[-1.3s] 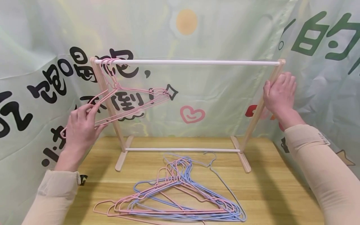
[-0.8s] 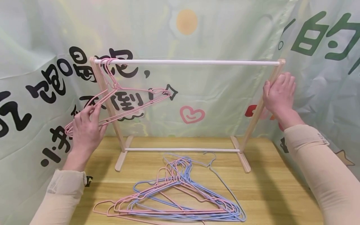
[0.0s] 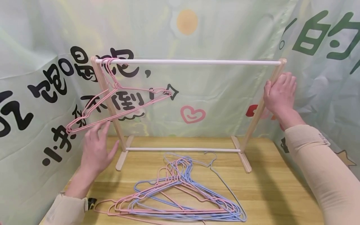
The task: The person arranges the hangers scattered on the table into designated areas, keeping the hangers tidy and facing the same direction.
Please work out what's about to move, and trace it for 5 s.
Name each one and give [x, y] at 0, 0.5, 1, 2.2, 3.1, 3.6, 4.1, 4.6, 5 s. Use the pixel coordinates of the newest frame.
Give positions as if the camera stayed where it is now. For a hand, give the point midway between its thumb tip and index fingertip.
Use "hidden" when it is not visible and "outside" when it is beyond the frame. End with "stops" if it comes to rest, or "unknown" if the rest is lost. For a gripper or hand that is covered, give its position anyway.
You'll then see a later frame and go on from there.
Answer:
pink wire hanger: [178, 195] [178, 195] [178, 195] [178, 195] [178, 195] [175, 193] [167, 187] [158, 181] [153, 177]
left hand: [116, 132] [139, 161] [155, 189] [159, 201] [158, 202] [154, 199] [145, 194] [137, 189] [132, 186]

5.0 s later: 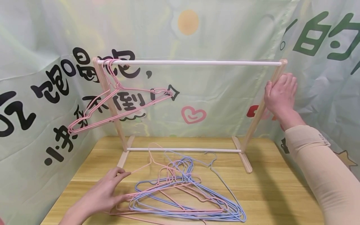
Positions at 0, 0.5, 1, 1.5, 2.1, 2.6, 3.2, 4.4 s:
pink wire hanger: [154, 177] [149, 173] [146, 169] [140, 166] [132, 163] [124, 155] [119, 133] [122, 102]
left hand: [133, 186] [126, 184] [123, 183] [119, 180] [110, 178] [99, 173] [96, 152] [106, 114]

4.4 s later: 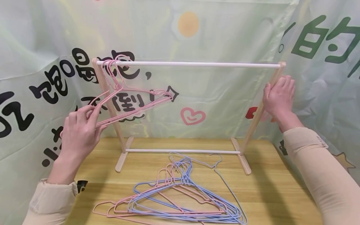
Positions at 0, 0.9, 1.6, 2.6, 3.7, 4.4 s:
left hand: [105, 115] [105, 118] [117, 135] [147, 206] [146, 207] [147, 203]

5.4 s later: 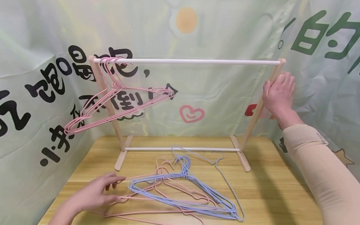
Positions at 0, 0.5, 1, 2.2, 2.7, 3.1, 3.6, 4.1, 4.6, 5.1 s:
pink wire hanger: [157, 187] [141, 182] [127, 170] [119, 135] [119, 103] [121, 100] [122, 105] stops
left hand: [126, 190] [107, 188] [87, 179] [81, 154] [82, 122] [89, 114] [97, 119] [99, 119] [98, 121] [101, 128]

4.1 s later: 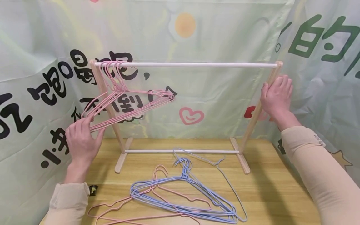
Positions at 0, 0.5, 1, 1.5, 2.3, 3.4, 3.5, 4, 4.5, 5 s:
pink wire hanger: [154, 201] [154, 201] [154, 201] [154, 201] [154, 201] [154, 196] [154, 193] [151, 185] [145, 180] [139, 175]
left hand: [100, 121] [98, 123] [101, 130] [124, 158] [137, 206] [133, 202] [132, 199] [127, 190] [119, 186] [112, 184]

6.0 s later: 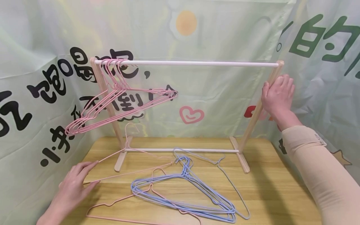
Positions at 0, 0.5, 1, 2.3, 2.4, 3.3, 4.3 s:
pink wire hanger: [128, 162] [129, 152] [126, 133] [125, 102] [125, 103] [125, 106] [126, 105]
left hand: [99, 173] [98, 165] [99, 147] [101, 114] [102, 115] [106, 115] [119, 143]

